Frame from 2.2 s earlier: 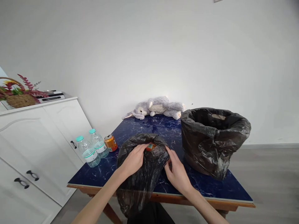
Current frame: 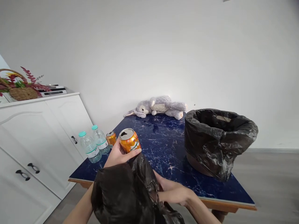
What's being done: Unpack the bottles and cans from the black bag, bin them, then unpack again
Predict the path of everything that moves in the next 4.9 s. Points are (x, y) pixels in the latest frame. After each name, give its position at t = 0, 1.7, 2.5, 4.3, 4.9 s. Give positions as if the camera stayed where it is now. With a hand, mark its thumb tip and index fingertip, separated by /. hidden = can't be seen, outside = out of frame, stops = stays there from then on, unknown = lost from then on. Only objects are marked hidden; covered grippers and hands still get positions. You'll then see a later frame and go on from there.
black plastic bag: (131, 193) (153, 170) (151, 175) (152, 167) (147, 177)
orange soda can: (130, 142) (107, 149) stops
left hand: (140, 149)/(133, 135) (120, 160)/(117, 158) unknown
right hand: (150, 197)/(142, 169) (167, 168)/(168, 157) (166, 173)/(164, 153) (162, 153)/(160, 145) (169, 160)/(176, 145)

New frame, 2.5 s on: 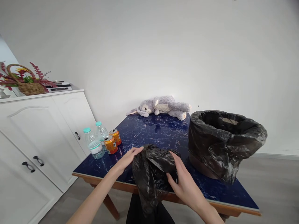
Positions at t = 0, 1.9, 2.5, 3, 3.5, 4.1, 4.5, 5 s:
black plastic bag: (153, 173) (155, 166) (149, 175) (152, 173) (150, 176) (149, 173) (151, 171) (152, 159)
right hand: (169, 172)/(168, 152) (165, 152)/(163, 144) (172, 159)/(179, 145) (171, 162)/(180, 147) (151, 173)/(155, 159) (178, 201)/(152, 184) (174, 173)/(165, 172) (164, 181)/(165, 157)

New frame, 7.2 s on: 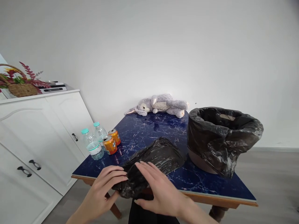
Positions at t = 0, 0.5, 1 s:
black plastic bag: (149, 164) (157, 155) (160, 158)
left hand: (117, 183)/(128, 180) (149, 162)/(154, 150) (160, 167)/(161, 151)
right hand: (138, 201)/(135, 163) (162, 146)/(158, 145) (160, 153)/(163, 145)

